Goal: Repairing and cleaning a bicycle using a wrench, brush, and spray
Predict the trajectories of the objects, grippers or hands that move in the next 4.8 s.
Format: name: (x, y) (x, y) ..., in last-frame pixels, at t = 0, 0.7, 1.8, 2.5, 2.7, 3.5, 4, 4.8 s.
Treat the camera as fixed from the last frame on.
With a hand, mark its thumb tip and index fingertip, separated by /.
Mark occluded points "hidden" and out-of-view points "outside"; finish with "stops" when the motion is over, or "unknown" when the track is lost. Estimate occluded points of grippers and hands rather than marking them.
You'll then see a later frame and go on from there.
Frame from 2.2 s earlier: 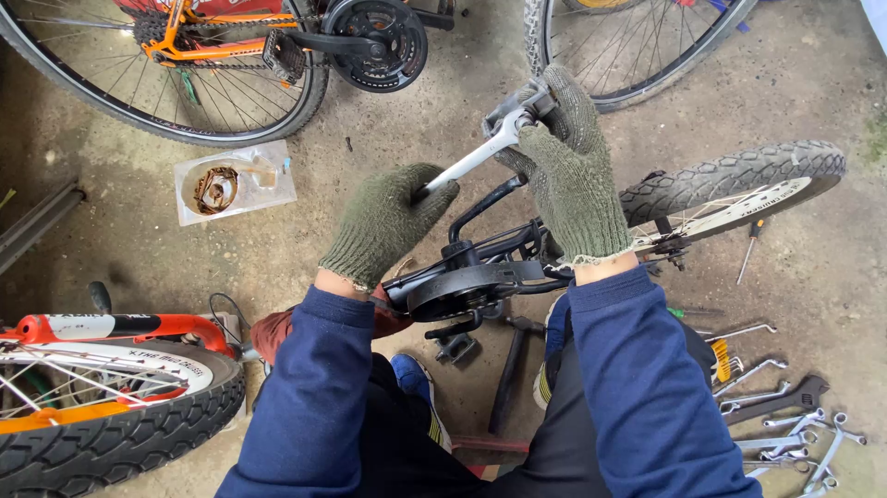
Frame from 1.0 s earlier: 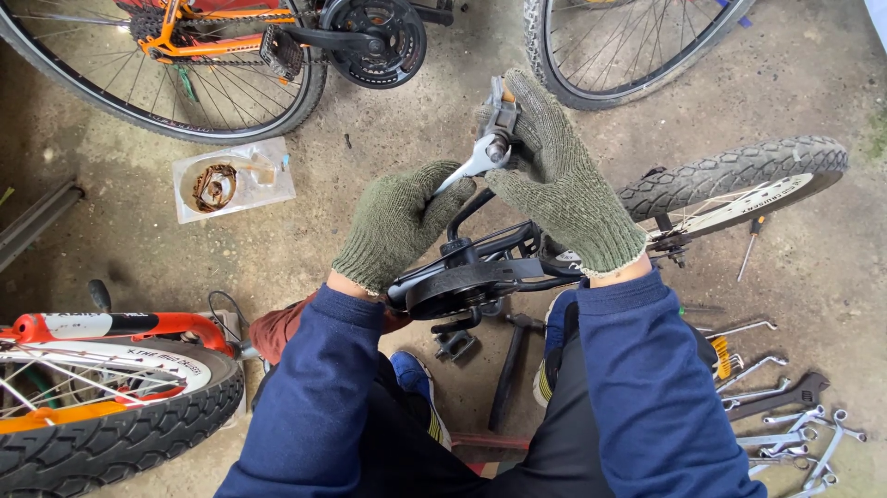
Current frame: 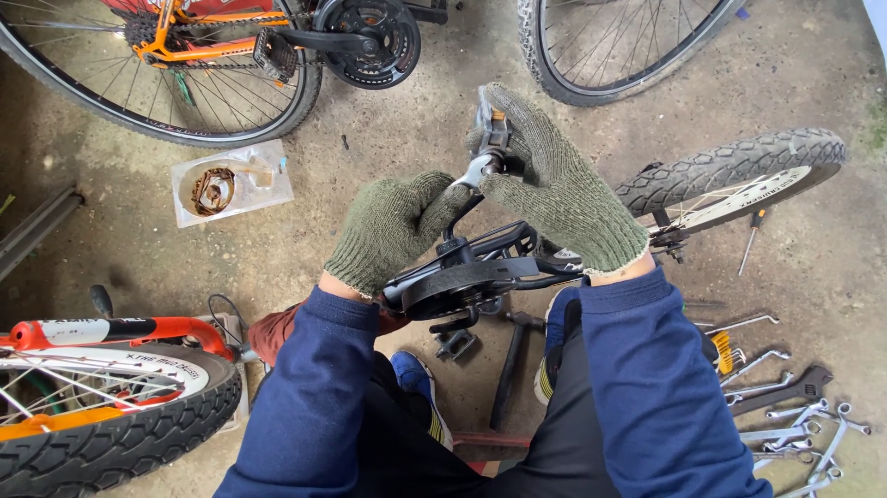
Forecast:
silver open-end wrench: (459, 184) (464, 192) (493, 191) (442, 207) (453, 220) (437, 160) (432, 158) (455, 166)
gray bicycle pedal with orange reflector: (492, 120) (502, 121) (499, 115) (492, 130) (515, 139) (505, 130) (498, 132) (529, 126)
left hand: (459, 195)/(454, 202) (470, 199)/(458, 210) (493, 202)/(476, 237) (438, 183)/(442, 232) (454, 196)/(447, 246) (442, 170)/(453, 207) (435, 165)/(447, 204) (455, 185)/(461, 229)
right hand: (484, 177)/(490, 99) (489, 182)/(507, 79) (516, 114)/(497, 85) (576, 47)/(510, 104) (504, 187)/(512, 81) (475, 159)/(532, 93) (465, 160)/(525, 100) (511, 152)/(562, 105)

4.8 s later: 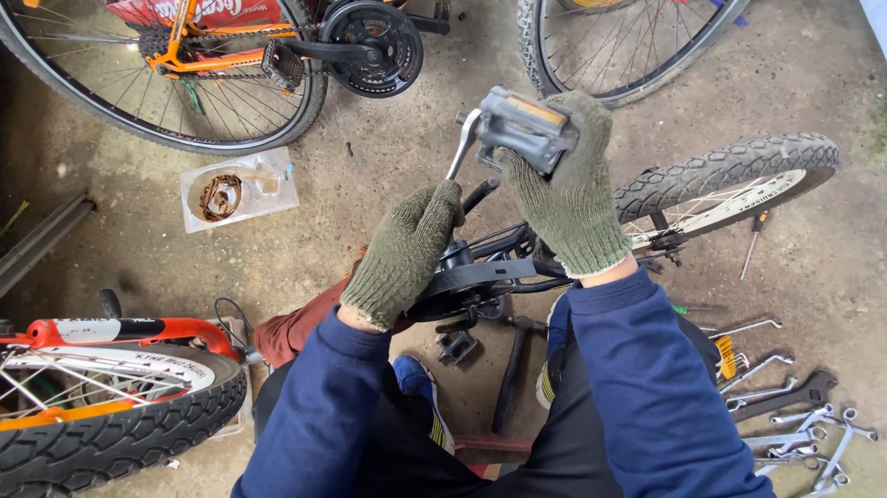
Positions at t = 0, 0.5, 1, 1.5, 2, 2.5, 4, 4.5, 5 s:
silver open-end wrench: (453, 170) (445, 181) (446, 159) (427, 166) (428, 164) (455, 166) (442, 174) (394, 244) (385, 332)
gray bicycle pedal with orange reflector: (524, 131) (506, 145) (576, 128) (552, 151) (571, 162) (547, 143) hidden hidden hidden
left hand: (453, 188)/(460, 231) (444, 195)/(454, 238) (445, 178)/(455, 205) (432, 183)/(424, 203) (444, 178)/(448, 187) (487, 193)/(473, 171) (434, 200)/(439, 185) (390, 268)/(389, 235) (395, 337)/(387, 327)
right hand: (507, 156)/(555, 111) (493, 172)/(556, 120) (577, 123)/(600, 87) (555, 144)/(565, 128) (579, 128)/(574, 110) (519, 141)/(553, 132) (488, 206)/(496, 183) (508, 216)/(503, 185) (509, 230)/(513, 211)

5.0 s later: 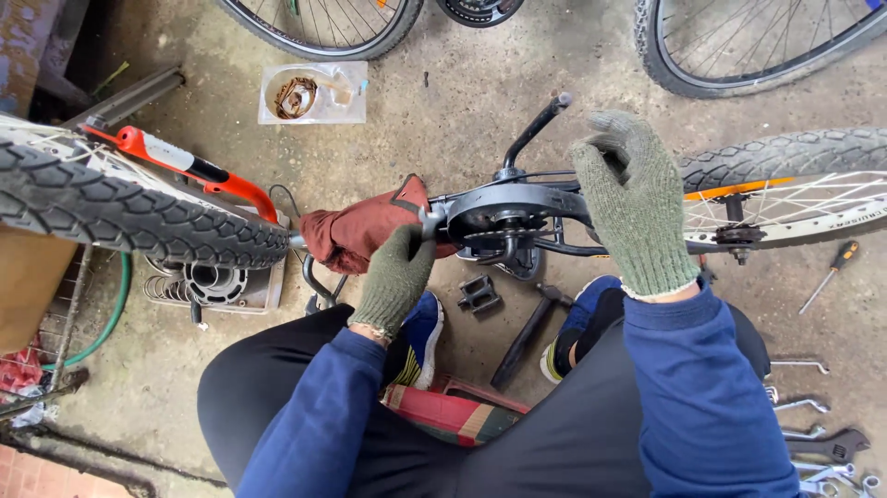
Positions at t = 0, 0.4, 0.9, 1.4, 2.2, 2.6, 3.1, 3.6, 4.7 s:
silver open-end wrench: (427, 228) (435, 255) (441, 273) (424, 273) stops
rust-red cloth: (363, 228) (363, 228) (363, 228) (363, 228) (363, 228) (363, 228) (390, 238) (440, 249) (467, 333)
left hand: (432, 243)/(426, 235) (452, 273)/(453, 265) (425, 276)/(429, 265) (424, 273)/(404, 262) (491, 290)/(486, 267) (447, 237)/(438, 226) (422, 210)/(424, 208) (399, 221)/(417, 194) (424, 292)/(457, 262)
right hand: (584, 141)/(593, 123) (555, 173)/(563, 146) (544, 180)/(547, 151) (550, 194)/(562, 169) (661, 242)/(677, 212) (611, 291)/(630, 261) (547, 291)/(569, 264) (548, 307)/(560, 277) (505, 319)/(496, 282)

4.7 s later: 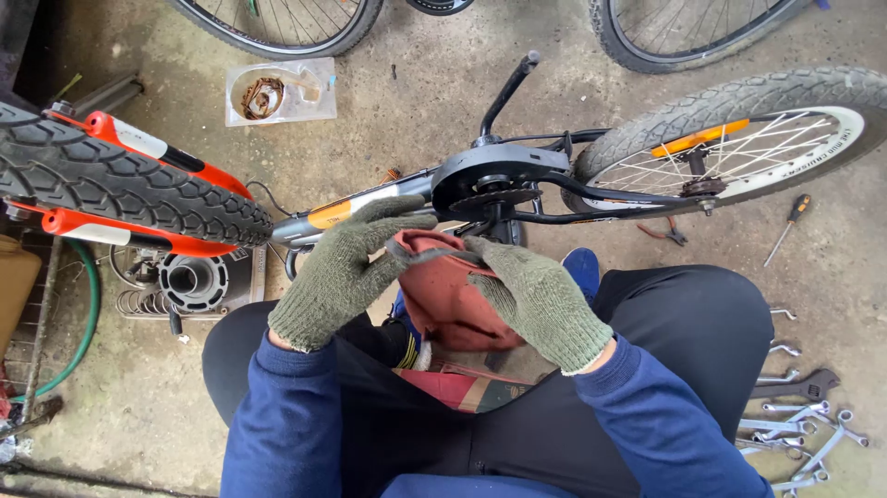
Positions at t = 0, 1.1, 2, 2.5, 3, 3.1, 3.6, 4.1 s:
rust-red cloth: (455, 290) (410, 277) (555, 269) (758, 131) (705, 143) (692, 146) (712, 145) (712, 145)
left hand: (410, 245)/(439, 220) (396, 255)/(403, 227) (468, 271)/(466, 252) (666, 89)/(690, 15) (630, 132)/(651, 65) (611, 141)/(613, 94) (408, 157)/(407, 148) (417, 231)/(416, 223)
right hand: (490, 283)/(478, 249) (422, 272)/(412, 253) (656, 279)/(643, 240) outside (701, 90)/(735, 79) (696, 90)/(731, 76) (634, 59)/(644, 37) (414, 147)/(424, 99)

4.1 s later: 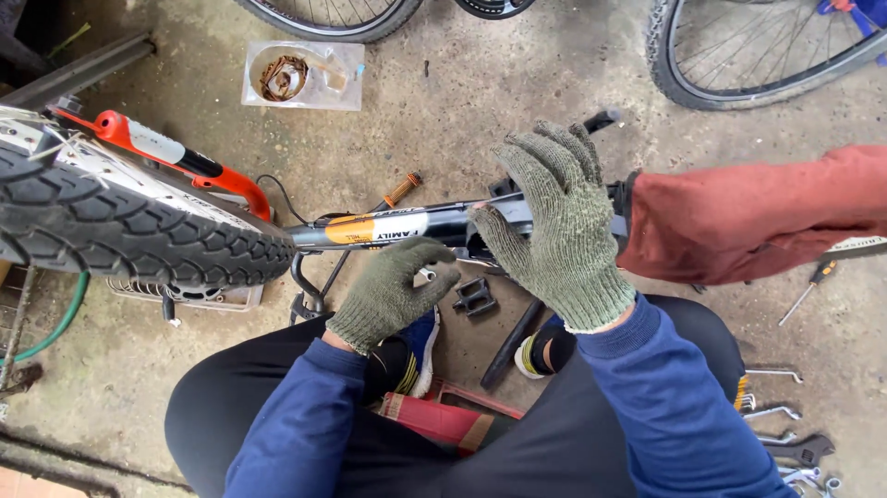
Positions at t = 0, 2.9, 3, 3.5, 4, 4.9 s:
worn white toothbrush: hidden hidden outside (844, 346) (778, 308) (793, 290)
blue and white spray can: hidden hidden hidden (871, 479) (690, 385) outside
red spray can cap: hidden hidden hidden (673, 426) (621, 390) (804, 410)
right hand: (479, 199)/(500, 150) outside outside (737, 424)/(751, 418) (605, 394)/(626, 382) (752, 397)/(780, 388)

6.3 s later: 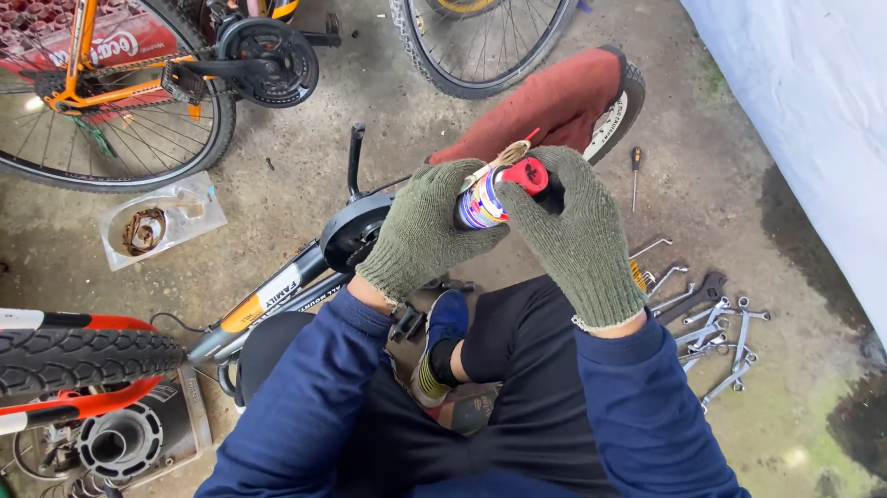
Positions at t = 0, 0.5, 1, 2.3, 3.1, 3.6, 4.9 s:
worn white toothbrush: (488, 169) (483, 165) (458, 162) (528, 159) (510, 185) (501, 180) (431, 158)
blue and white spray can: (485, 202) (481, 202) (455, 165) (599, 120) (540, 180) (534, 163) (459, 169)
red spray can cap: (527, 176) (518, 175) (496, 153) (641, 155) (548, 236) hidden hidden
thin red spray straw: (528, 138) (520, 136) hidden (569, 132) (545, 171) (540, 165) (507, 149)
left hand: (510, 227)/(487, 163) (507, 229)/(487, 163) (483, 214)/(468, 154) (542, 212)/(527, 170) (538, 233)/(530, 176) (526, 225)/(520, 178) (458, 208)/(456, 196)
right hand: (497, 180)/(532, 147) (489, 190)/(526, 143) (481, 177)/(495, 140) (629, 173)/(628, 148) (542, 245)/(550, 234) (543, 240)/(565, 228) (508, 141)/(503, 138)

